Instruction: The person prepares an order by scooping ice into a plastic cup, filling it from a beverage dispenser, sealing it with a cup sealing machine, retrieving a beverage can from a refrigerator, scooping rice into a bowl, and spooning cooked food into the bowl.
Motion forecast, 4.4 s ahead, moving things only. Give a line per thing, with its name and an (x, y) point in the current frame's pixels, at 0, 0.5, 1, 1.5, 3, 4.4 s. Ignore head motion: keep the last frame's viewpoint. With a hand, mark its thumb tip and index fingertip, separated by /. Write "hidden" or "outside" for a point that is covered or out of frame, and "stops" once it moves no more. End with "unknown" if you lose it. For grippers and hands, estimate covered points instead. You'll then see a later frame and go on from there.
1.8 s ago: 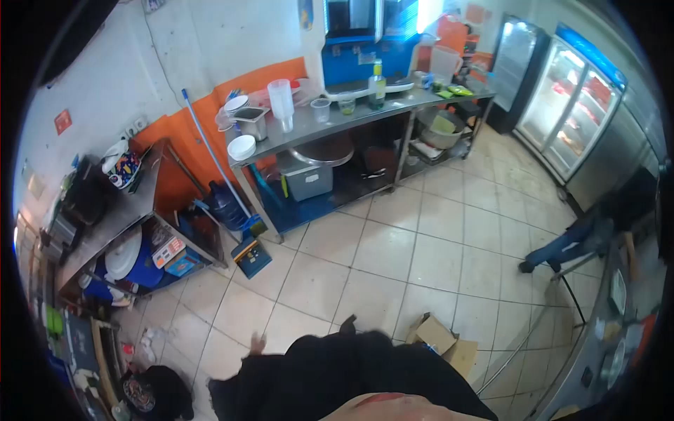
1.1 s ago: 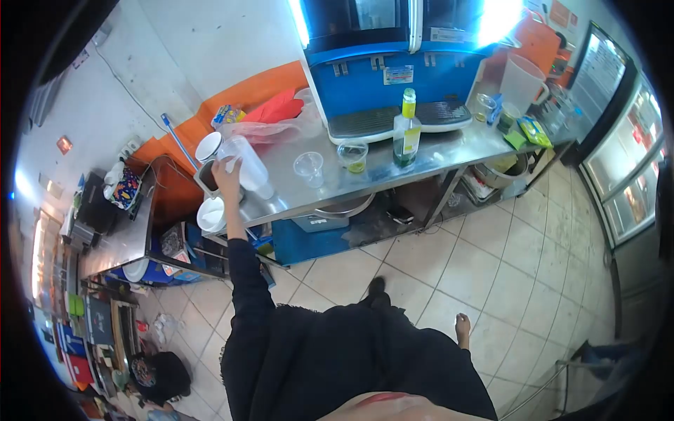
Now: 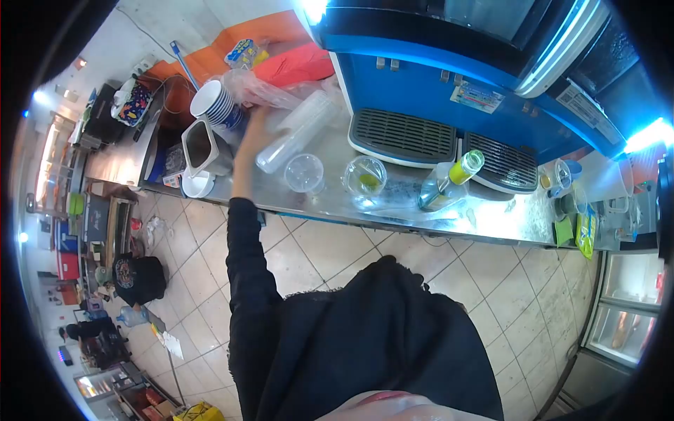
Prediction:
stack of clear plastic cups: (295, 133) (285, 146) (278, 146) (269, 150) hidden hidden
clear plastic cup: hidden hidden (314, 123) (330, 109) (575, 368) hidden
left hand: (288, 131)/(269, 101) (305, 147)/(311, 109) (312, 143)/(313, 112) (304, 153)/(306, 121) (570, 375)/(578, 363) unknown
right hand: (445, 305)/(448, 303) (390, 235)/(385, 225) (326, 127)/(326, 113) (327, 119)/(326, 109) (580, 403)/(583, 396) unknown

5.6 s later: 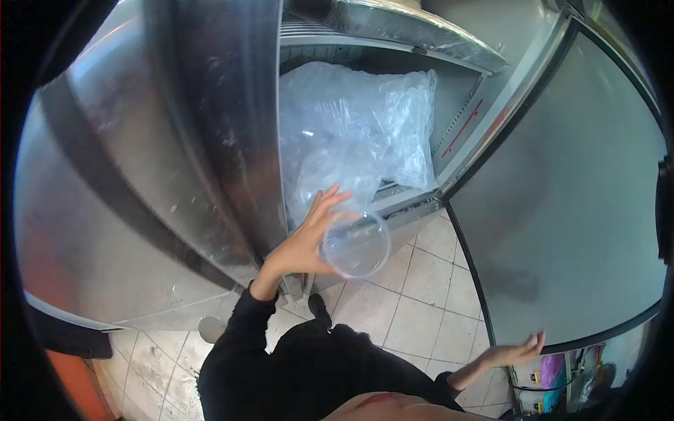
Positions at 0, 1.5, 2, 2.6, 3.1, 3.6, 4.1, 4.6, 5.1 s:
clear plastic cup: (355, 244) (344, 195) (349, 198) (344, 203) (340, 199) (341, 197) (337, 202) (332, 205) (330, 206)
stainless steel freezer door: (563, 200) (509, 103) stops
metal ice scoop: hidden (309, 120) (322, 119) (307, 92) (296, 99) (311, 92) (323, 121) (327, 137) (314, 112)
left hand: (347, 279)/(358, 219) (360, 231)/(340, 175) (363, 231)/(341, 177) (358, 236)/(337, 183) (356, 231)/(335, 181) (354, 231)/(336, 177) (350, 236)/(334, 182) (341, 235)/(332, 186) (336, 239)/(332, 184)
right hand: (537, 341)/(543, 333) (323, 124)/(312, 112) (338, 121)/(330, 112) (312, 85)/(304, 77) (310, 94)/(305, 86) (322, 93)/(319, 83) (341, 128)/(333, 116) (343, 133)/(335, 127) (313, 118)/(311, 119)

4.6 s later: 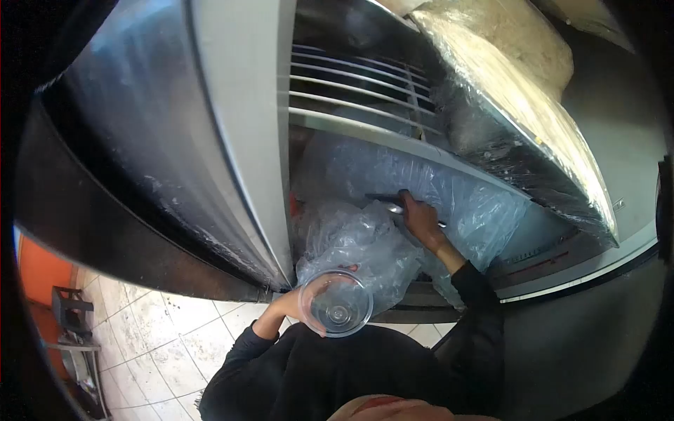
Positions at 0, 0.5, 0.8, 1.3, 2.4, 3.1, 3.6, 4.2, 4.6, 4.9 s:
clear plastic cup: (336, 304) (334, 303) (336, 302) (344, 307) (346, 309) (338, 309) (338, 307) (386, 231) (379, 215) (343, 198)
metal ice scoop: (390, 202) (392, 164) (404, 165) (376, 194) (360, 184) (394, 175) (374, 190) (428, 214) (401, 182) (418, 159)
scooped ice cubes: hidden hidden hidden hidden hidden hidden hidden (426, 211) (414, 231) (401, 251)
left hand: (325, 339)/(350, 282) (319, 337)/(351, 280) (324, 338)/(350, 279) (331, 346)/(355, 285) (339, 351)/(350, 283) (329, 346)/(342, 283) (328, 346)/(343, 282) (393, 271)/(356, 195) (389, 233)/(347, 183) (364, 217)/(315, 175)
right hand: (408, 208)/(403, 196) (387, 171)/(385, 170) (403, 186)/(407, 177) (388, 207)/(388, 193) (371, 195)/(370, 177) (398, 193)/(401, 178) (379, 200)/(378, 204) (437, 227)/(447, 228) (436, 185)/(424, 177) (447, 176)/(442, 152)

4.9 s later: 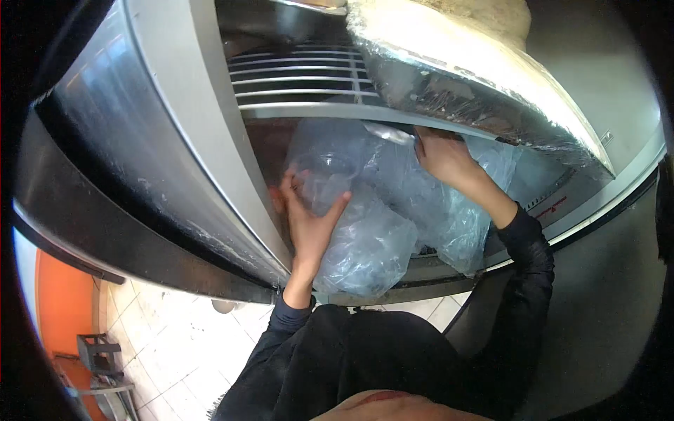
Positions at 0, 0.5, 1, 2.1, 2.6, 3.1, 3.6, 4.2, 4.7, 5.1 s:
clear plastic cup: (324, 183) (376, 269) (376, 279) hidden (357, 192) (346, 190) (323, 198) (334, 197) (335, 197) (348, 198)
metal ice scoop: (391, 134) (356, 154) (350, 155) (353, 177) (424, 166) (362, 160) (388, 170) (375, 170) (379, 184) (415, 156)
scooped ice cubes: (392, 224) (366, 270) (368, 285) hidden (352, 205) (343, 193) (323, 201) (332, 200) (330, 199) (343, 198)
left hand: (348, 197)/(295, 168) (380, 302)/(349, 231) (382, 317)/(358, 245) unknown
right hand: (422, 144)/(413, 122) (371, 165)/(374, 150) (353, 162)/(352, 149) (358, 180)/(368, 180) (447, 170)/(447, 180) (386, 146)/(376, 128) (399, 175)/(398, 166) (393, 179)/(390, 163) (394, 194)/(395, 195) (437, 168)/(446, 168)

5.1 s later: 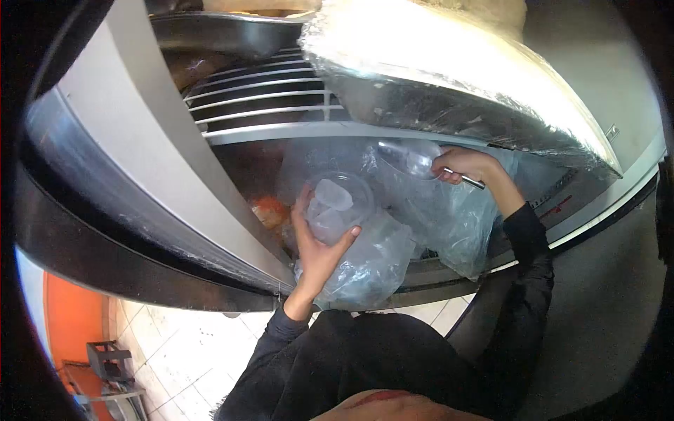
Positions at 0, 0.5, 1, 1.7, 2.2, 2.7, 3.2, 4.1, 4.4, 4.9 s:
clear plastic cup: (338, 208) (335, 210) (335, 253) (184, 399) outside hidden hidden hidden hidden hidden
stainless steel freezer door: (590, 305) (590, 305) (590, 305) outside (88, 373) hidden hidden hidden hidden hidden
metal ice scoop: (410, 160) (348, 165) (388, 184) hidden hidden hidden hidden hidden hidden hidden
scooped ice cubes: (333, 208) (330, 211) (333, 255) (183, 399) outside hidden hidden hidden hidden hidden
left hand: (356, 230)/(301, 191) (354, 234)/(300, 196) (362, 287)/(293, 233) (208, 414)/(165, 385) outside unknown
right hand: (434, 171)/(443, 171) (383, 169)/(374, 150) (396, 183)/(399, 172) (304, 317)/(311, 295) (113, 343)/(109, 333) (110, 418)/(107, 418) unknown

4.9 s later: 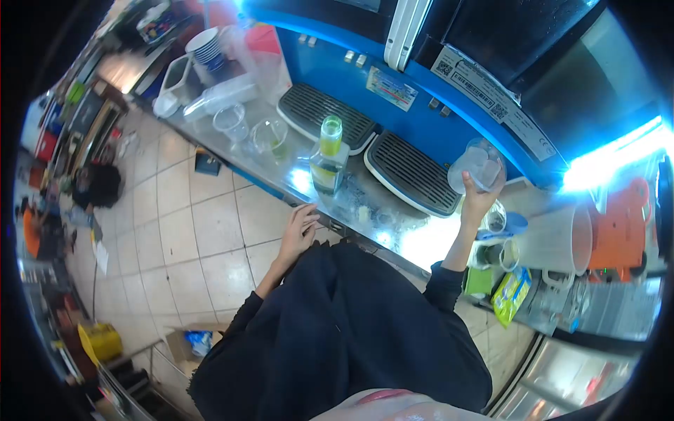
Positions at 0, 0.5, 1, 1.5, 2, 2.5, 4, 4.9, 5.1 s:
left hand: (314, 226)/(314, 206) (310, 205)/(315, 194) (321, 211)/(326, 202) (330, 218)/(336, 210) (328, 222)/(334, 214) (327, 222)/(332, 214) (334, 218)/(339, 212) (337, 224)/(341, 217) (335, 224)/(341, 218)
right hand: (460, 172)/(498, 162) (467, 156)/(505, 160) (469, 151)/(505, 153) stops

